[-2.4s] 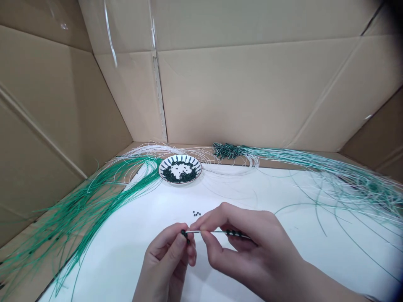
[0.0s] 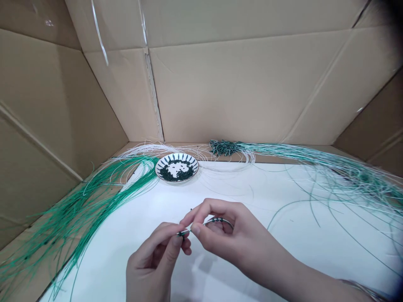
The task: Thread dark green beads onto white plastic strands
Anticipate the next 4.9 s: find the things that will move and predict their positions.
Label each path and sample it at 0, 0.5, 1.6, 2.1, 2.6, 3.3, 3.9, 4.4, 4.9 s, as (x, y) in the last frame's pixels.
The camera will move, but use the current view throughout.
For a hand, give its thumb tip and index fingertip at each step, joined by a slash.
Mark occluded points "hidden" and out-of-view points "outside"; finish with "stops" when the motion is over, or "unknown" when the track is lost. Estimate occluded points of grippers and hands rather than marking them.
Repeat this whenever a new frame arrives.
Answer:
white and green beaded plastic strands: (213, 220) (215, 216) (218, 221) (218, 230) (217, 232) (218, 232) (218, 232) (218, 234) (216, 234)
left hand: (183, 234)/(185, 233) (182, 234)/(181, 229) (186, 236)/(179, 229) (191, 238)/(182, 233) (193, 237)/(180, 232) (194, 238)/(180, 233) (191, 237)/(179, 233) unknown
right hand: (184, 222)/(195, 237) (187, 223)/(202, 232) (195, 234)/(202, 238) (200, 237)/(196, 241) (198, 240)/(200, 245) (202, 238)/(201, 246) (201, 239)/(197, 243) (202, 242)/(196, 246) (194, 238)/(195, 247)

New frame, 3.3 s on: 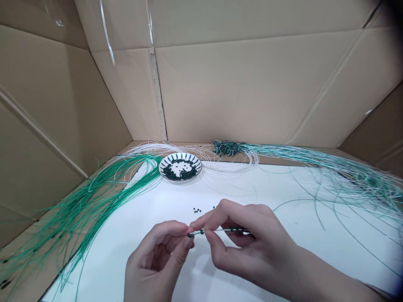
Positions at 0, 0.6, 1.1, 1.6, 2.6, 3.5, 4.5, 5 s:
white and green beaded plastic strands: (224, 230) (224, 230) (223, 233) (222, 232) (221, 235) (221, 239) (224, 244) (225, 244)
pinch of dark green beads: (191, 236) (191, 236) (188, 236) (185, 236) (183, 237) (185, 243) hidden hidden
right hand: (208, 235)/(207, 243) (206, 237)/(203, 240) (207, 240)/(202, 243) (200, 235)/(201, 244) (201, 238)/(197, 248) (205, 242)/(202, 257) (208, 246)/(203, 259) (213, 244)/(205, 256)

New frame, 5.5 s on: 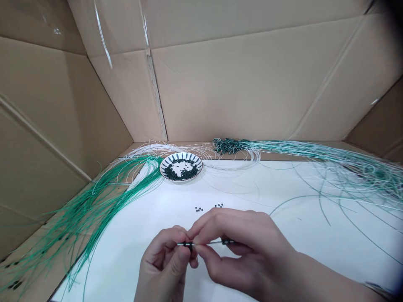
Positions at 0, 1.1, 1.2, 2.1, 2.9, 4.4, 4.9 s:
white and green beaded plastic strands: (219, 242) (224, 226) (224, 226) (227, 234) (220, 239) (216, 223) (248, 238)
pinch of dark green beads: (188, 245) (190, 242) (190, 242) (194, 242) (190, 240) (189, 232) (237, 242)
left hand: (190, 241)/(181, 237) (198, 242)/(175, 232) (199, 243)/(175, 232) (198, 245)/(175, 228) (182, 242)/(161, 230) (178, 229)/(183, 243) unknown
right hand: (201, 246)/(200, 267) (203, 245)/(208, 244) (204, 245)/(207, 246) (211, 249)/(204, 249) (196, 246)/(216, 248) (195, 231)/(203, 247) (230, 254)/(235, 249)

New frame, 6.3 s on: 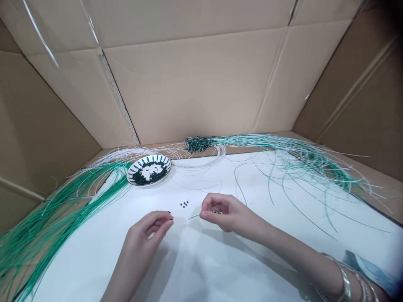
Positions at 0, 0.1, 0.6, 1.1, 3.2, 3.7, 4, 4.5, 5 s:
white and green beaded plastic strands: (212, 211) (208, 213) (157, 220) (155, 240) (175, 248) (179, 247) (172, 236) (149, 245) (161, 242)
pinch of dark green beads: (171, 219) (172, 225) (130, 239) (125, 250) hidden hidden hidden (133, 264) (124, 255)
left hand: (171, 220)/(173, 223) (170, 225)/(172, 227) (130, 238)/(133, 232) (125, 247)/(126, 243) unknown
right hand: (194, 218)/(206, 218) (189, 219)/(200, 218) (132, 237)/(142, 235) (133, 253)/(135, 255) (163, 272)/(159, 267) (169, 270)/(165, 268) (150, 262)/(156, 260) (121, 266)/(144, 260) (142, 274)/(147, 257)

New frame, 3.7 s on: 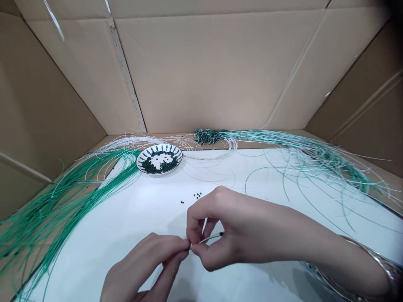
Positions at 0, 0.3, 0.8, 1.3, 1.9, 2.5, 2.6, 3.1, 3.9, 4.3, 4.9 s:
white and green beaded plastic strands: (212, 237) (204, 227) (188, 235) (196, 232) (192, 247) (192, 254) (192, 257) (193, 264) (192, 245) (190, 240) (190, 249)
pinch of dark green beads: hidden hidden (170, 253) (159, 244) (154, 245) (155, 245) (155, 244) (153, 249) (154, 243) (160, 241) (158, 241)
right hand: (202, 260)/(200, 259) (186, 252)/(189, 250) (169, 256)/(179, 250) (178, 264)/(184, 247) (168, 269)/(180, 267) (172, 259)/(179, 269) (173, 260)/(178, 270) (174, 262)/(179, 274) (159, 258)/(173, 257) (152, 264)/(175, 253) (167, 256)/(174, 266)

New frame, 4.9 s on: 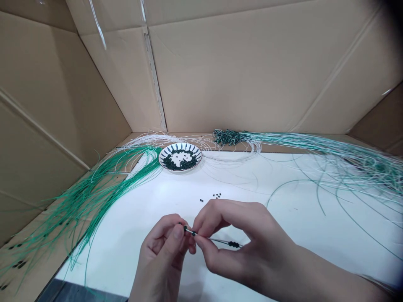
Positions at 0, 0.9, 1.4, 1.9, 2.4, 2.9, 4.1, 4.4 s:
white and green beaded plastic strands: (219, 241) (200, 242) (204, 249) (202, 244) (229, 238) (229, 237) (227, 241) (227, 244)
pinch of dark green beads: (186, 229) (192, 238) (197, 246) (196, 243) (198, 243) (197, 242) (197, 239) (201, 244)
left hand: (186, 219)/(186, 227) (200, 232)/(187, 231) (203, 238)/(193, 242) (206, 235)/(194, 238) (205, 235)/(195, 237) (206, 235)/(195, 237) (201, 237)/(197, 236) (200, 243)/(205, 244)
right hand: (196, 244)/(205, 254) (202, 257)/(212, 250) (211, 268)/(215, 255) (199, 271)/(213, 248) (199, 263)/(210, 247) (200, 257)/(213, 244) (210, 261)/(216, 246) (216, 272)/(221, 251)

